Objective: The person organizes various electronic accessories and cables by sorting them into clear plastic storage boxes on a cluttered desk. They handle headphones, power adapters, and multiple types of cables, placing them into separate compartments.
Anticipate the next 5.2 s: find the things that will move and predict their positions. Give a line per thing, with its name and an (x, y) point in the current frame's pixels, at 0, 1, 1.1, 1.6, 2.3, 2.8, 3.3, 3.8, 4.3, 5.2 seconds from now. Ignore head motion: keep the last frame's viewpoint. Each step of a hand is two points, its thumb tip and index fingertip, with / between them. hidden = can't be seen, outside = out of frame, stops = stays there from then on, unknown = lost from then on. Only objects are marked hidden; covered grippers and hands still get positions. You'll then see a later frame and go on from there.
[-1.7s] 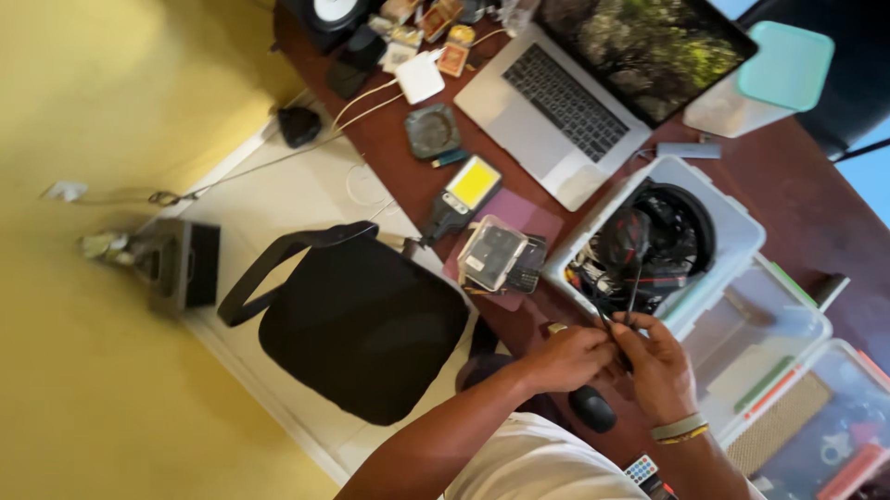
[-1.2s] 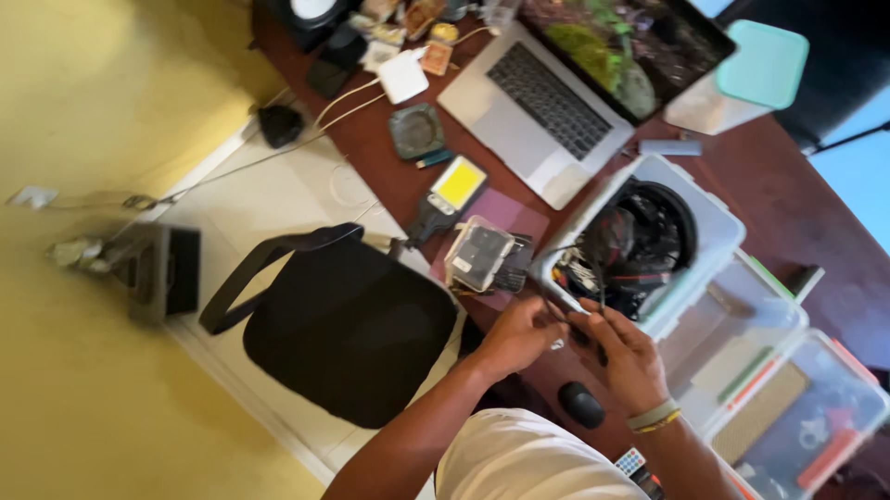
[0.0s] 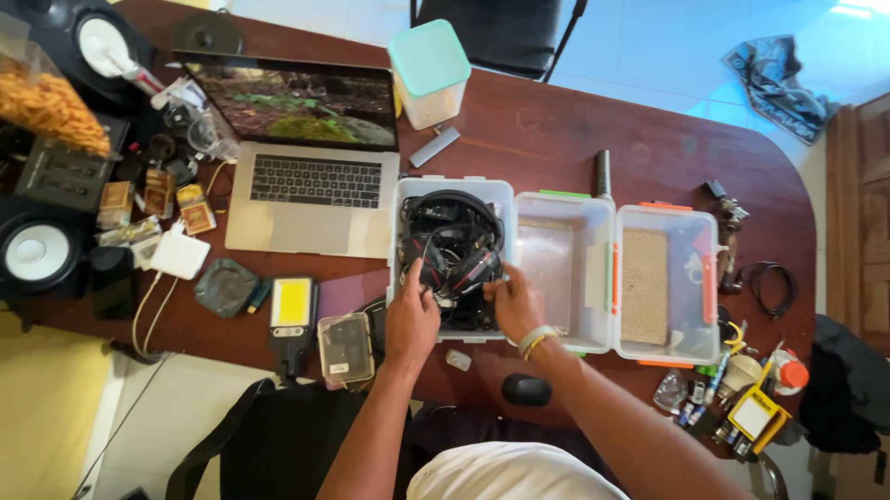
coiled black cable: (772, 289) (772, 289) (772, 289) (772, 289) (763, 295) (817, 296) (530, 252) (442, 203) (453, 204) (450, 207)
left hand: (428, 293)/(416, 259) (433, 275)/(424, 240) (433, 276)/(419, 245) (481, 303)/(469, 296) (469, 388)/(458, 376) (567, 365)/(554, 350) (467, 270)/(455, 257) (437, 216)/(420, 194) (443, 213)/(414, 191) (451, 250)/(432, 235)
right hand: (501, 282)/(498, 264) (492, 272)/(494, 264) (494, 279)/(498, 270) (685, 311)/(677, 308) (762, 312)/(777, 321) (830, 318)/(835, 329) (568, 257)/(569, 257) (476, 214)/(482, 214) (466, 227)/(473, 223) (603, 298)/(606, 288)

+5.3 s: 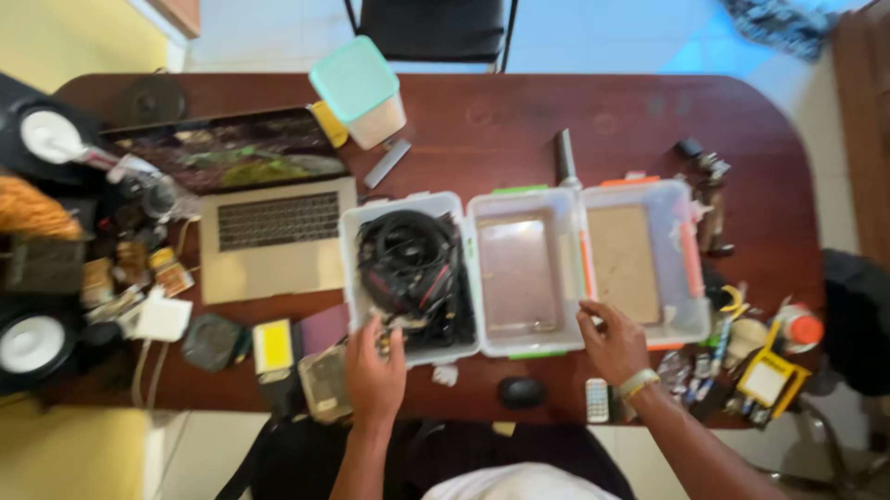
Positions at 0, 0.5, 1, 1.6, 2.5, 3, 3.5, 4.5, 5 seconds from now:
handheld microphone: (567, 158) (553, 159) (544, 118) (395, 367) (401, 349) (416, 353) (405, 351) stops
black computer mouse: (521, 392) (521, 392) (521, 392) (521, 392) (521, 392) (521, 392) (521, 392) (521, 392) (490, 403)
large clear storage box: (412, 278) (412, 278) (392, 286) (406, 294) (390, 286) (390, 286) (389, 287) (396, 290) (396, 290)
clear box with green latches: (528, 271) (528, 271) (528, 271) (528, 271) (528, 271) (528, 271) (513, 282) (526, 280) (526, 280)
clear box with orange latches: (644, 264) (644, 264) (644, 264) (644, 264) (644, 264) (644, 264) (644, 264) (649, 285) (637, 273)
left hand: (396, 330)/(375, 313) (348, 364)/(330, 350) (335, 367)/(319, 355) (344, 375)/(333, 357) (386, 350)/(385, 297) (368, 346)/(336, 304) (351, 338)/(341, 306) (499, 362)/(473, 309) (431, 425)/(434, 406)
right hand: (576, 308)/(580, 298) (547, 188)/(539, 187) (536, 148)/(559, 148) (411, 387)/(407, 364) (421, 354)/(419, 346) (451, 356)/(460, 344) (558, 355)/(546, 358) (650, 352)/(633, 358) (505, 431)/(496, 390)

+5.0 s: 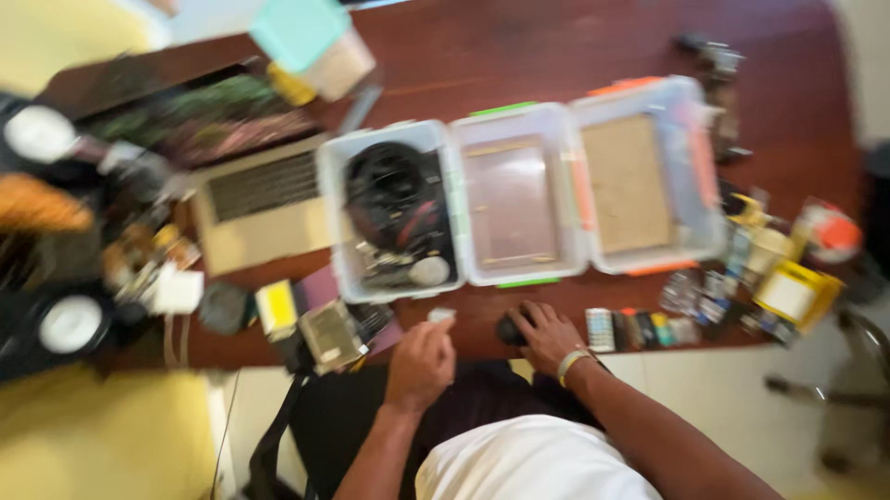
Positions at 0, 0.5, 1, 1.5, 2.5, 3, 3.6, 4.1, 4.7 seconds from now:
black computer mouse: (515, 328) (470, 331) (401, 173) (412, 178) (423, 175) stops
large clear storage box: (391, 211) (391, 211) (391, 211) (391, 211) (404, 207) (418, 206) (424, 213) (411, 218) (411, 218)
clear box with green latches: (520, 193) (520, 193) (520, 193) (520, 193) (520, 193) (520, 193) (520, 193) (571, 201) (569, 208)
clear box with orange latches: (645, 175) (645, 175) (645, 175) (645, 175) (645, 175) (645, 175) (645, 175) (670, 188) (658, 189)
left hand: (445, 338)/(446, 320) (394, 336)/(391, 319) (339, 319)/(330, 300) (345, 343)/(337, 327) (374, 254)/(340, 235) (369, 248)/(361, 226) (378, 250)/(353, 224) (573, 316)/(575, 268) (585, 295)/(610, 272)
right hand: (526, 350)/(516, 311) (460, 352)/(452, 298) (390, 197)/(383, 147) (412, 200)/(390, 165) (435, 209)/(437, 180) (483, 254)/(484, 210) (522, 263)/(533, 231) (669, 269)/(665, 270) (658, 266)/(644, 275)

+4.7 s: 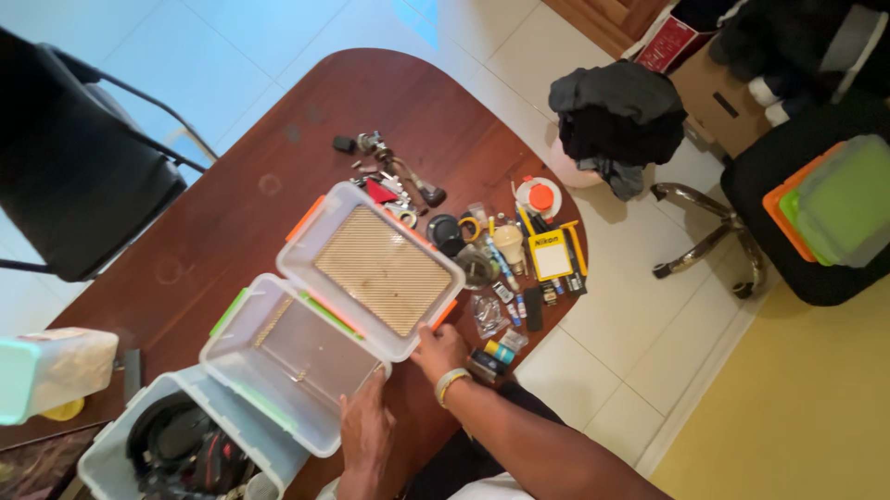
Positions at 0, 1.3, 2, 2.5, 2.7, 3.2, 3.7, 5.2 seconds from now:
clear box with orange latches: (371, 271) (352, 262) stops
translucent box lid: (847, 199) (847, 199) (810, 213) (886, 205) (796, 226) (510, 293) (395, 492) (216, 421)
left hand: (375, 402)/(378, 369) (591, 339)/(582, 317) (633, 304)/(619, 288) (697, 294)/(678, 281) (689, 291)/(666, 280) (554, 459)/(524, 427) outside outside
right hand: (418, 322)/(421, 333) (663, 299)/(653, 296) (812, 254)/(779, 271) (790, 227)/(773, 240) (746, 195)/(731, 201) (606, 297)/(588, 283) (459, 440)/(448, 435) (266, 405)/(273, 389)

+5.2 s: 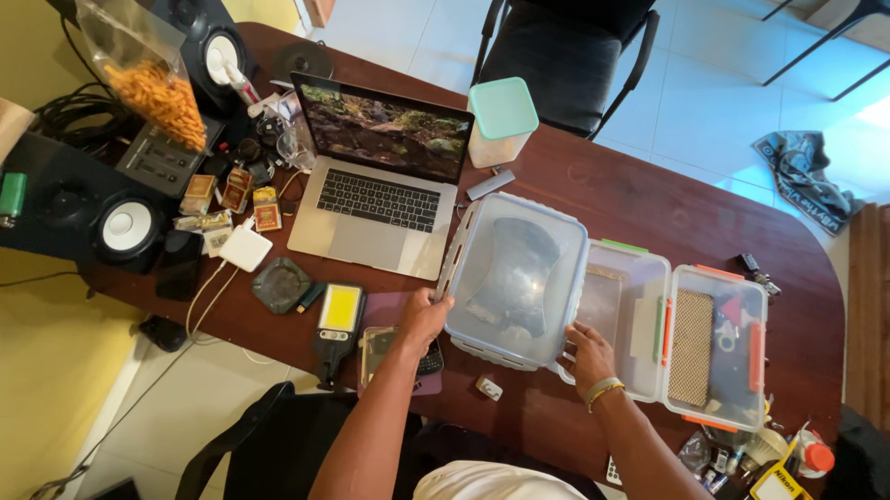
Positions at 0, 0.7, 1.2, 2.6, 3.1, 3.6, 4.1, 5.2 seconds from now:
clear box with green latches: (622, 317) (622, 317) (622, 317) (622, 317) (622, 317) (622, 317) (622, 317) (639, 308)
clear box with orange latches: (715, 347) (715, 347) (715, 347) (715, 347) (715, 347) (715, 347) (715, 347) (696, 341)
translucent box lid: (516, 281) (520, 278) (521, 276) (514, 283) (510, 293) (513, 272) (506, 260) (506, 260)
left hand: (451, 300)/(443, 298) (456, 300)/(445, 289) (476, 268)/(464, 274) (506, 348)/(520, 320) (489, 348)/(514, 328) (473, 342)/(498, 314) (544, 426)/(546, 395) (566, 354)/(560, 328)
right hand: (569, 327)/(567, 321) (571, 322)/(575, 313) (566, 303)/(578, 293) (519, 223)/(535, 214) (518, 261)/(537, 220) (500, 366)/(501, 306) (609, 402)/(628, 376) (716, 413)/(719, 409)

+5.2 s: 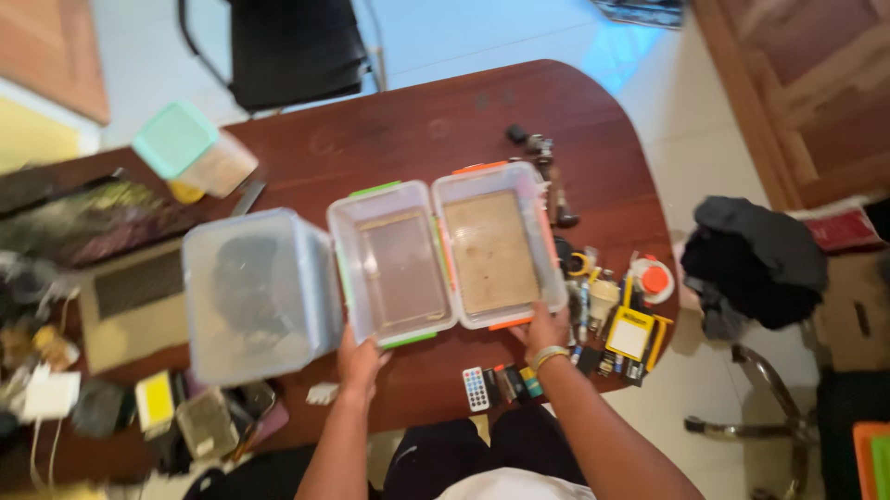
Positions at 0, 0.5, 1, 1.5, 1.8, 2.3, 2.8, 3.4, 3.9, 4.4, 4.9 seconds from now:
clear box with green latches: (394, 264) (375, 271) (382, 272) stops
black lamp with yellow LED panel: (159, 412) (159, 412) (159, 412) (140, 443) (155, 432) (63, 443) (335, 302) (371, 291) (365, 262) (385, 263) (377, 264)
left hand: (372, 339)/(362, 315) (364, 336)/(345, 321) (265, 440)/(268, 446) (188, 461)/(183, 473) (186, 467)/(173, 485) (116, 473)/(118, 483) (330, 369)/(348, 362) (380, 364)/(381, 343) (359, 372)/(336, 340) (363, 380)/(341, 346) (360, 387)/(335, 348)
right hand: (534, 303)/(545, 293) (531, 293)/(565, 290) (388, 378)/(382, 340) (382, 370)/(386, 340) (396, 374)/(396, 340) (367, 373)/(367, 345) (348, 357)/(351, 327) (381, 335)/(388, 308) (367, 304)/(383, 268) (401, 288)/(400, 294) (374, 305)/(407, 271)

